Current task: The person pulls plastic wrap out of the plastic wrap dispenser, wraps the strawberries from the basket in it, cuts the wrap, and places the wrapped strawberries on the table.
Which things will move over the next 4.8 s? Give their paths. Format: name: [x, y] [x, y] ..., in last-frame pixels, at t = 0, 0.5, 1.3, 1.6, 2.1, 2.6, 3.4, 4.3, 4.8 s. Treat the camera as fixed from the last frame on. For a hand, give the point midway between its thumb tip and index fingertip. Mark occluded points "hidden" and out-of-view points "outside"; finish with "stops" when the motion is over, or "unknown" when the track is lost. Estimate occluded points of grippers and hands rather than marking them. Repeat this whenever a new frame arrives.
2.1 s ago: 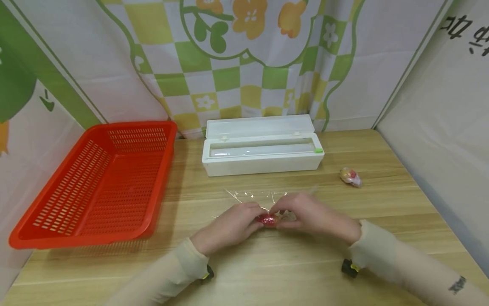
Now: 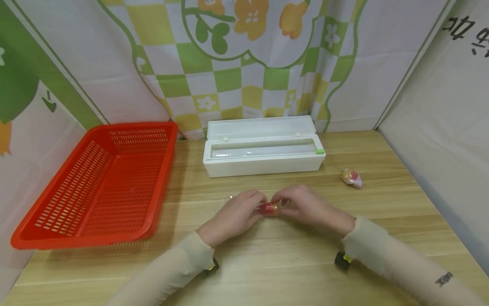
red and yellow strawberry: [269, 209] [265, 205] [266, 202] [268, 194] [267, 184] [267, 183] [263, 184] [262, 188] [259, 186]
clear plastic wrap sheet: [268, 207] [265, 204] [265, 201] [268, 194] [269, 185] [269, 184] [266, 185] [275, 195] [268, 190]
left hand: [258, 208] [255, 205] [257, 201] [259, 195] [252, 177] [252, 177] [258, 178] stops
right hand: [266, 208] [263, 206] [259, 202] [260, 196] [263, 185] [262, 184] [260, 185] [267, 184] [263, 184]

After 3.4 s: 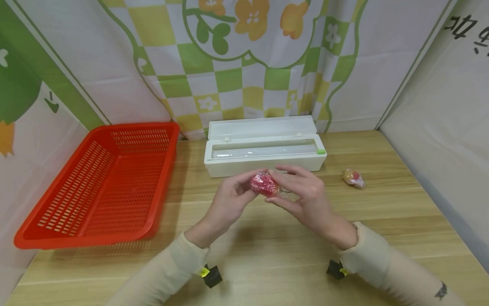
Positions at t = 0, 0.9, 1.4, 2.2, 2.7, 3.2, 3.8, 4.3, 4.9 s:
clear plastic wrap sheet: [267, 185] [276, 195] [269, 190] [266, 187] [264, 189] [265, 188] [267, 190] [268, 190] [265, 198]
right hand: [261, 185] [268, 184] [264, 184] [265, 183] [262, 188] [268, 184] [262, 198] [262, 193] [261, 206]

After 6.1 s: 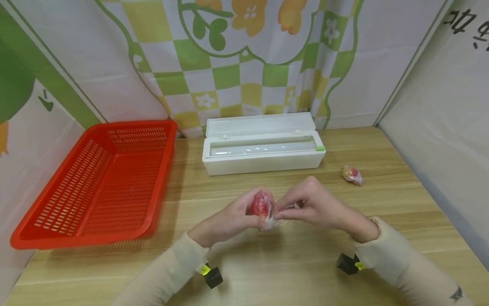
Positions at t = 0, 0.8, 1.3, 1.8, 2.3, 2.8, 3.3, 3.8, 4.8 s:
red and yellow strawberry: [262, 207] [267, 202] [266, 212] [269, 213] [272, 211] [272, 207] [262, 195] [268, 201] [278, 196]
clear plastic wrap sheet: [265, 214] [270, 209] [270, 212] [272, 211] [274, 210] [275, 207] [269, 190] [273, 198] [278, 194]
left hand: [265, 212] [267, 198] [279, 213] [277, 214] [278, 208] [272, 201] [259, 197] [264, 202] [267, 192]
right hand: [268, 216] [272, 205] [266, 212] [267, 208] [272, 202] [274, 195] [289, 178] [274, 185] [277, 181]

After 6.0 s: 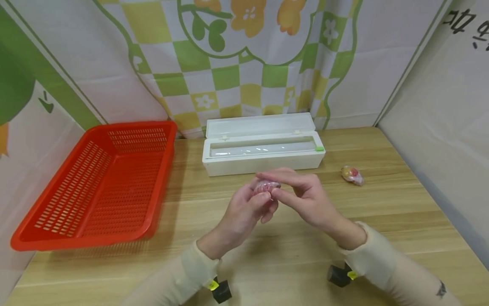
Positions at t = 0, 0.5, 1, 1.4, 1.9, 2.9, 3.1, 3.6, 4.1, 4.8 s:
red and yellow strawberry: [266, 190] [265, 192] [262, 197] [264, 200] [264, 199] [263, 201] [264, 201] [262, 204] [265, 204] [264, 193]
clear plastic wrap sheet: [267, 188] [266, 189] [263, 195] [264, 198] [265, 198] [265, 200] [265, 201] [264, 204] [268, 204] [265, 192]
left hand: [268, 189] [263, 188] [266, 195] [266, 199] [268, 202] [271, 205] [271, 206] [273, 209] [266, 194] [266, 189]
right hand: [260, 184] [261, 187] [261, 191] [263, 196] [263, 196] [265, 198] [266, 199] [265, 204] [267, 195] [269, 190]

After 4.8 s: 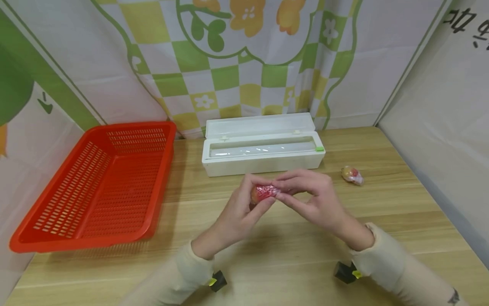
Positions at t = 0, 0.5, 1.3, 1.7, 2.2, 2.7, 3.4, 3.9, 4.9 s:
red and yellow strawberry: [264, 194] [263, 191] [264, 192] [266, 194] [267, 196] [267, 196] [271, 195] [293, 182] hidden
clear plastic wrap sheet: [265, 193] [264, 191] [266, 192] [267, 195] [268, 197] [268, 197] [272, 195] [293, 183] hidden
left hand: [265, 190] [265, 189] [265, 190] [263, 189] [266, 194] [266, 191] [268, 191] [259, 181] [217, 167]
right hand: [269, 191] [270, 192] [270, 193] [269, 198] [272, 197] [270, 192] [274, 191] [298, 179] unknown

